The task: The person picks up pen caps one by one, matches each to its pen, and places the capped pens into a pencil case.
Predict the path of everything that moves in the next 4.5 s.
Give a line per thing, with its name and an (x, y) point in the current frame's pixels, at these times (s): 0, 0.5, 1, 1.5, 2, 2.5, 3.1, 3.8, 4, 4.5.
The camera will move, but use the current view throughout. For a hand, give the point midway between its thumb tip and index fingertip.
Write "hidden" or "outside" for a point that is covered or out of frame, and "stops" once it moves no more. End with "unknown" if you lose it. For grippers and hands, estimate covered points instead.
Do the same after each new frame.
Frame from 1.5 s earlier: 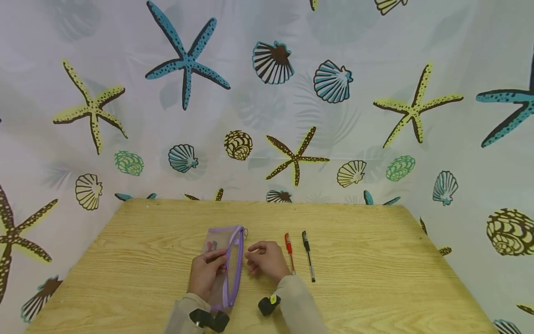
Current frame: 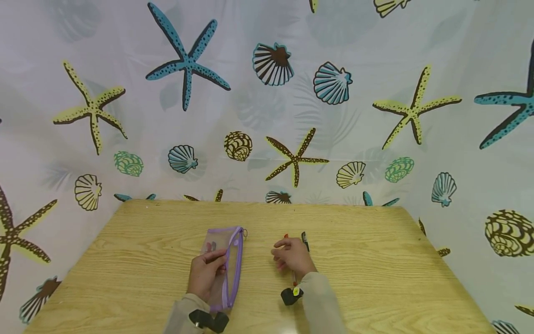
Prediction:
right hand: (274, 244) (283, 244) (289, 244) (290, 247) (289, 251) (287, 252) (287, 248) (284, 245) stops

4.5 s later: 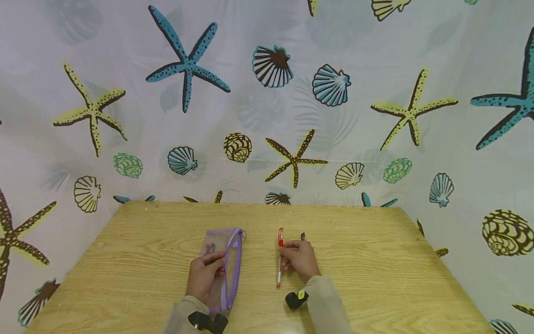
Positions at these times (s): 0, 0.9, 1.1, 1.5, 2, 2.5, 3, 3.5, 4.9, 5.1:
red capped pen: (279, 258) (268, 260) (265, 261) (259, 264) (252, 267) (244, 266) (239, 266) (235, 267) hidden hidden
right hand: (281, 243) (269, 246) (266, 247) (260, 250) (253, 252) (246, 252) (243, 251) stops

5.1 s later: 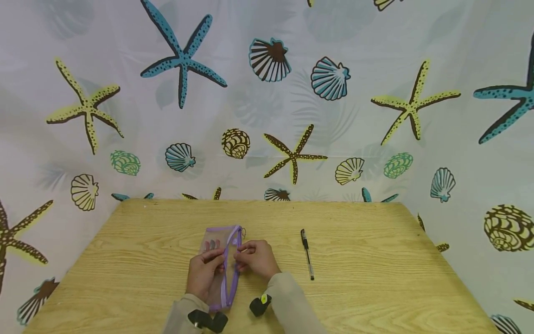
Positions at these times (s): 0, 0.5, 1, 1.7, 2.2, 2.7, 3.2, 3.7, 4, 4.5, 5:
right hand: (239, 248) (241, 248) (247, 247) (257, 242) (263, 243) (273, 240) (284, 238) (294, 238) (300, 237) (307, 240) (307, 244)

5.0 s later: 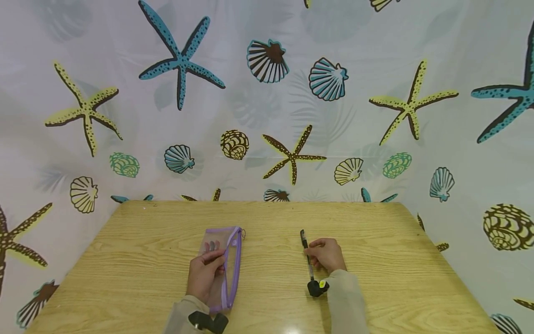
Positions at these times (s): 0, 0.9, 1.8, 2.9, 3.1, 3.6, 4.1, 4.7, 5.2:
black capped pen: (308, 255) (309, 254) (309, 248) (293, 248) (291, 248) (282, 252) (271, 256) (257, 260) (248, 262)
right hand: (306, 244) (306, 247) (307, 237) (293, 236) (292, 236) (282, 239) (272, 244) (257, 248) (249, 250)

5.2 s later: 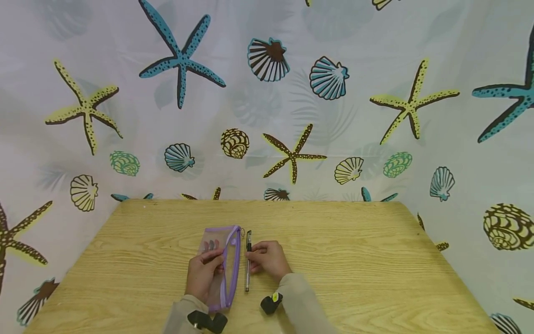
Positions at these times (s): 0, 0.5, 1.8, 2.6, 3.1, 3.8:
right hand: (249, 249) (242, 251) (235, 250) (238, 251) (244, 249) (252, 250)

